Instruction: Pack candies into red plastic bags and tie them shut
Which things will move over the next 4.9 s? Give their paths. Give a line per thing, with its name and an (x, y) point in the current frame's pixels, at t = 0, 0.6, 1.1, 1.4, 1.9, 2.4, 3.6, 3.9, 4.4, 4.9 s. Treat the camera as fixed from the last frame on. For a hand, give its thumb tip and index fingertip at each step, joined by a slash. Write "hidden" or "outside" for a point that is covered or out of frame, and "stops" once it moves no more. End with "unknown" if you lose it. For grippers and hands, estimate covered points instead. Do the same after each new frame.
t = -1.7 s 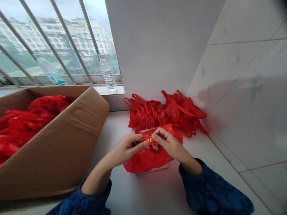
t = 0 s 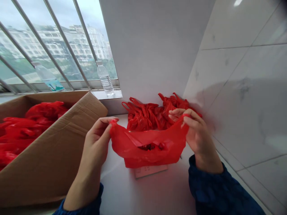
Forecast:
red plastic bag: (150, 146) (144, 155) (149, 152) (149, 156) (148, 153) (147, 154) (144, 141) (146, 143) (149, 151) (150, 153)
left hand: (116, 123)/(116, 122) (139, 126)/(144, 120) (145, 131)/(147, 134) (149, 131)/(145, 135) (144, 124)/(145, 121) (147, 126)/(150, 125) (138, 122)/(137, 119) (151, 136)/(150, 136) (149, 146)/(150, 141) (150, 149)/(151, 143)
right hand: (182, 118)/(182, 122) (144, 129)/(142, 125) (157, 118)/(154, 116) (148, 123)/(145, 121) (149, 132)/(148, 140) (151, 129)/(157, 128) (164, 131)/(169, 133) (156, 138)/(157, 127) (153, 151)/(147, 141) (154, 151)/(150, 141)

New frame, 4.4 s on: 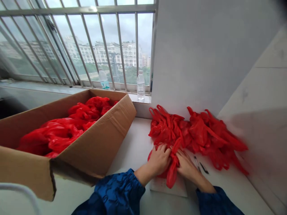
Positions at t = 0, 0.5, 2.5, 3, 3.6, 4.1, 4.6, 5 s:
red plastic bag: (200, 131) (200, 131) (200, 131) (200, 131) (203, 129) (204, 126) (171, 153) (173, 158)
right hand: (173, 164)/(168, 150) (173, 164)/(170, 152) (180, 177)/(184, 187) (185, 175)/(188, 182) (197, 126)/(201, 121) (205, 121)/(204, 119) (182, 151)/(180, 151) (180, 150)/(182, 153)

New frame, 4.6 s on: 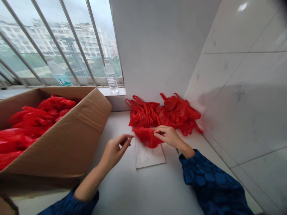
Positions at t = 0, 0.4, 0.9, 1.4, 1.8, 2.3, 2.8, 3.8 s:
left hand: (131, 141)/(134, 139) (142, 130)/(146, 129) (143, 136)/(142, 137) (144, 131)/(143, 132) (143, 132)/(144, 133) (142, 130)/(142, 132) (138, 126)/(140, 127) (135, 124)/(136, 125)
right hand: (155, 132)/(154, 133) (154, 132)/(157, 134) (152, 135)/(152, 136) (152, 129)/(151, 131) (152, 129)/(150, 130) (152, 128)/(151, 129) (157, 126)/(157, 128) (159, 128)/(162, 131)

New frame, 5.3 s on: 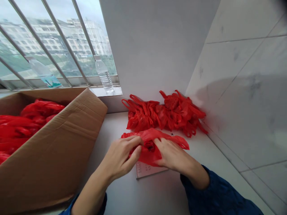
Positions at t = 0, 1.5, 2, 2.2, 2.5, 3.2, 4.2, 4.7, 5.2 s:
red plastic bag: (152, 146) (150, 153) (152, 154) (152, 153) (154, 152) (157, 152) (155, 153) (156, 151) (153, 151)
left hand: (141, 147)/(140, 154) (135, 162)/(135, 151) (144, 163)/(139, 159) (145, 160)/(140, 151) (145, 157)/(139, 148) (142, 136)/(144, 135) (143, 137)/(146, 132) (142, 142)/(142, 142) (138, 142)/(141, 140)

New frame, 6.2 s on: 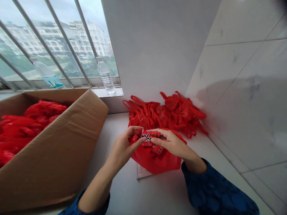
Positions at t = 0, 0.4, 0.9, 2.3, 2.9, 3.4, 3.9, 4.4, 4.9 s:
red candy packet with black lettering: (150, 137) (151, 139) (150, 143) hidden hidden hidden hidden hidden hidden
left hand: (144, 137)/(142, 131) (142, 135)/(142, 137) (141, 136)/(146, 134) (143, 139)/(147, 138) (145, 141)/(143, 146) (150, 144)/(148, 149) (145, 140)/(147, 139) (142, 137)/(144, 132) (141, 137)/(144, 132)
right hand: (152, 142)/(146, 131) (151, 144)/(147, 135) (151, 148)/(146, 140) unknown

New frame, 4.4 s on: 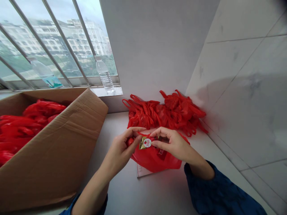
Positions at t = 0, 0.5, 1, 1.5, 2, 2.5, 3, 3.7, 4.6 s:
cream candy packet with red pattern: hidden hidden hidden (152, 143) (150, 144) (151, 144) (151, 145) (151, 146) (158, 150)
left hand: (141, 136)/(144, 131) (141, 136)/(143, 131) (141, 136)/(143, 132) (142, 141)/(139, 142) (144, 141)/(135, 149) (143, 139)/(138, 150) (143, 139)/(138, 150) (141, 138)/(137, 148) (141, 140)/(139, 145)

